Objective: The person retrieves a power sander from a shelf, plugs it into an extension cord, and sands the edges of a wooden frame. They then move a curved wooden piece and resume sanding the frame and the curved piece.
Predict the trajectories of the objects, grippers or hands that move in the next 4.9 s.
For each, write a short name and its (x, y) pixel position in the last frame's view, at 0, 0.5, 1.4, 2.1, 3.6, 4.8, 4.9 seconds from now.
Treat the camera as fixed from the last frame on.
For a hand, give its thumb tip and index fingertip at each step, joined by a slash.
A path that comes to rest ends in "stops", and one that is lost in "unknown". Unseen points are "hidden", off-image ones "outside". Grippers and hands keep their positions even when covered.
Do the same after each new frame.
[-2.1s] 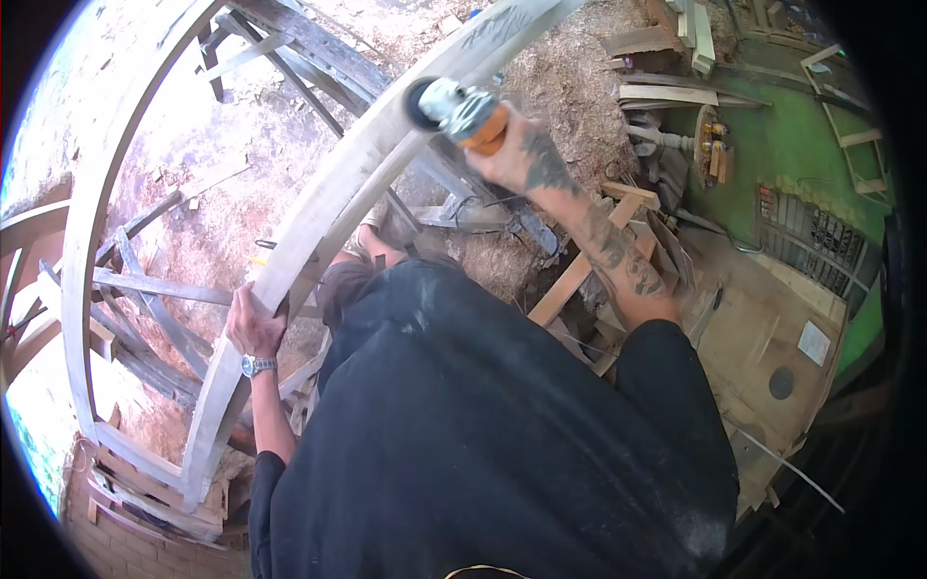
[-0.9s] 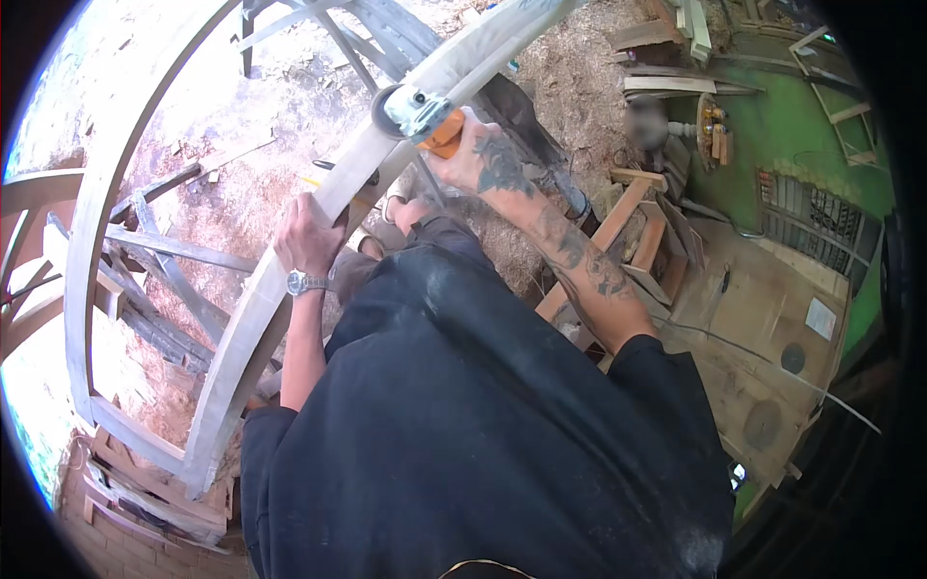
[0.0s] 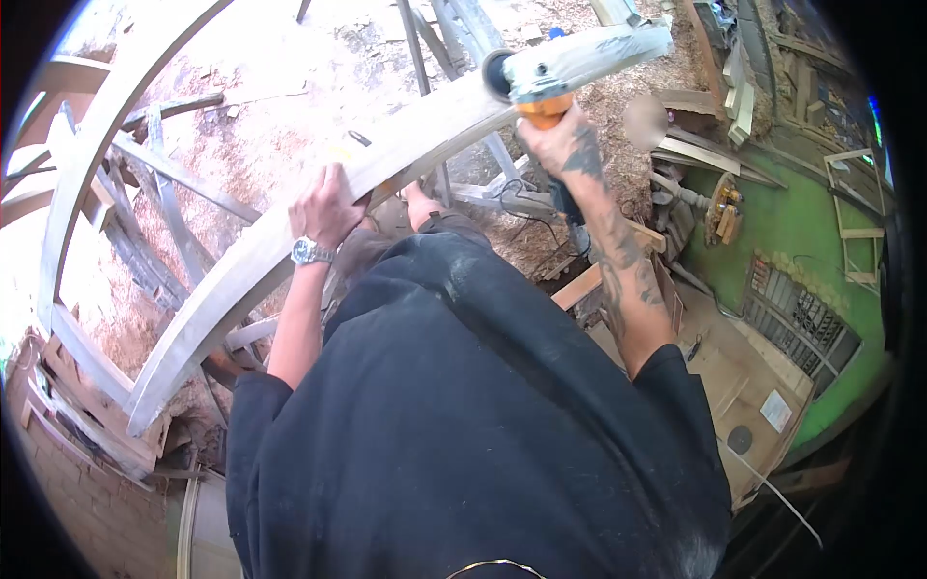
orange and black corded disc sander: (545, 113) (502, 149) (411, 192) (381, 244) (367, 250) (466, 182) (419, 215)
left hand: (365, 192)/(339, 171) (334, 220)/(308, 205) (293, 248)/(266, 237) (296, 249)/(267, 241) (291, 248)/(266, 238) (285, 248)/(266, 233) (281, 250)/(266, 233)
right hand: (525, 118)/(550, 106) (477, 161)/(508, 139) (395, 210)/(430, 181) (375, 257)/(402, 232) (359, 267)/(381, 237) (436, 191)/(479, 175) (393, 223)/(433, 201)

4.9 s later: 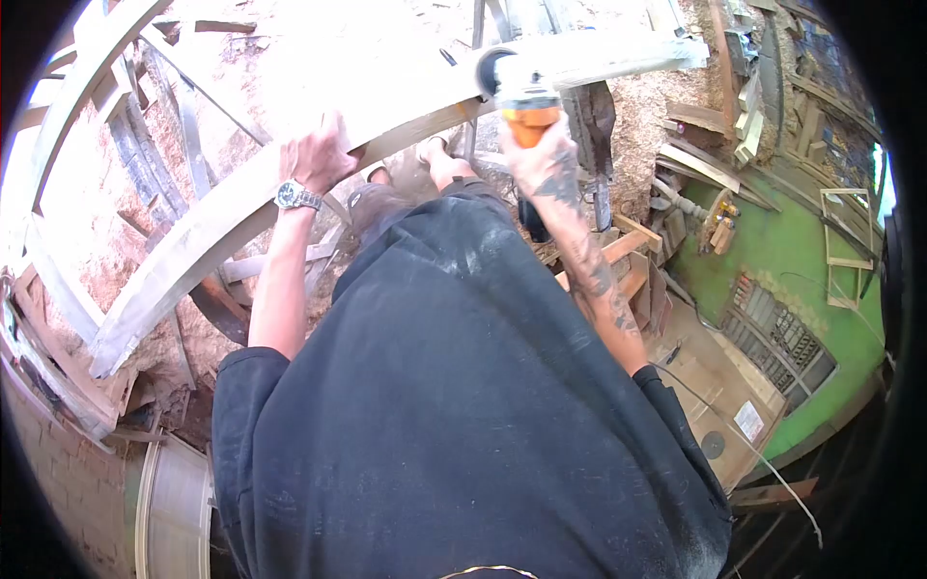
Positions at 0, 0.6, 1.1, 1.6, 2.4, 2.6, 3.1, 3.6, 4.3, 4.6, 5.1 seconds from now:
orange and black corded disc sander: (530, 124) (490, 133) (553, 106) (470, 124) (515, 118) (596, 98) (673, 88) (671, 72) (714, 73) (716, 72) (720, 86)
left hand: (346, 144)/(334, 121) (359, 140)/(334, 122) (364, 140)/(334, 123) (368, 140)/(337, 120) (370, 140)/(343, 114) (369, 138)/(344, 115) (508, 92)/(486, 58) (536, 81)/(522, 55) (536, 79)/(528, 48) stops
right hand: (505, 125)/(542, 116) (468, 143)/(507, 123) (532, 106)/(569, 100) (461, 138)/(493, 112) (511, 129)/(542, 111) (581, 101)/(609, 100) (660, 84)/(670, 88) (666, 78)/(677, 73) (707, 64)/(712, 71) (710, 64)/(712, 72) (713, 76)/(716, 86)

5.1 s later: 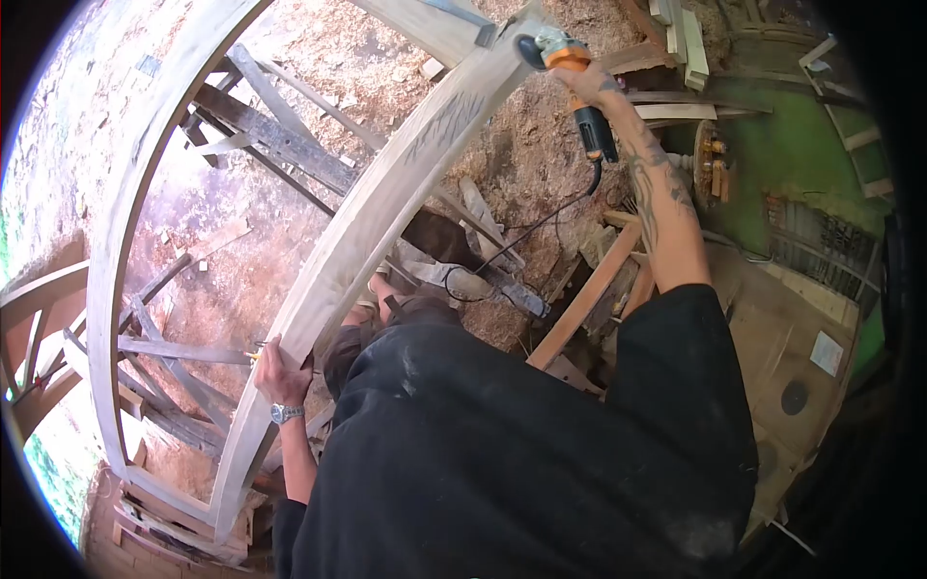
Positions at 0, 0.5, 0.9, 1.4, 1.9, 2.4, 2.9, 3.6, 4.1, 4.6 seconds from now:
orange and black corded disc sander: (575, 75) (575, 60) (537, 101) (433, 368) (498, 457) (513, 441) (513, 436) (490, 448) (356, 423) (304, 408)
left hand: (305, 352)/(278, 337) (301, 354)/(276, 334) (305, 353)/(276, 339) (309, 361)/(276, 341) (285, 415)/(276, 399) (319, 471)/(309, 467) (395, 477)/(392, 468) (352, 462)/(345, 455) (264, 437)/(241, 426) (261, 435)/(244, 423)
right hand: (551, 76)/(573, 74) (552, 57)/(573, 58) (516, 110)/(530, 101) (415, 383)/(430, 351) (492, 461)/(490, 454) (512, 445)/(505, 442) (518, 440)/(507, 432) (481, 454)/(481, 442) (341, 434)/(362, 416) (293, 415)/(305, 397)

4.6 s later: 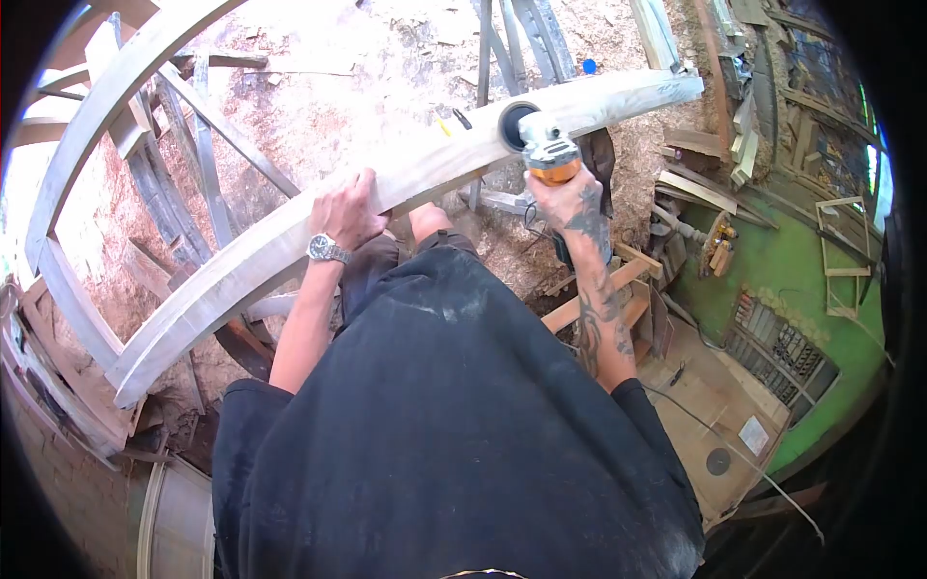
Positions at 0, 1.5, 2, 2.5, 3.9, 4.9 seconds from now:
orange and black corded disc sander: (555, 169) (534, 182) (481, 201) (459, 213) (478, 218) (565, 182)
right hand: (537, 170)/(556, 163) (503, 187)/(521, 180) (465, 208)/(487, 189) (443, 220)/(473, 197) (467, 225)/(492, 207) (535, 184)/(554, 186)

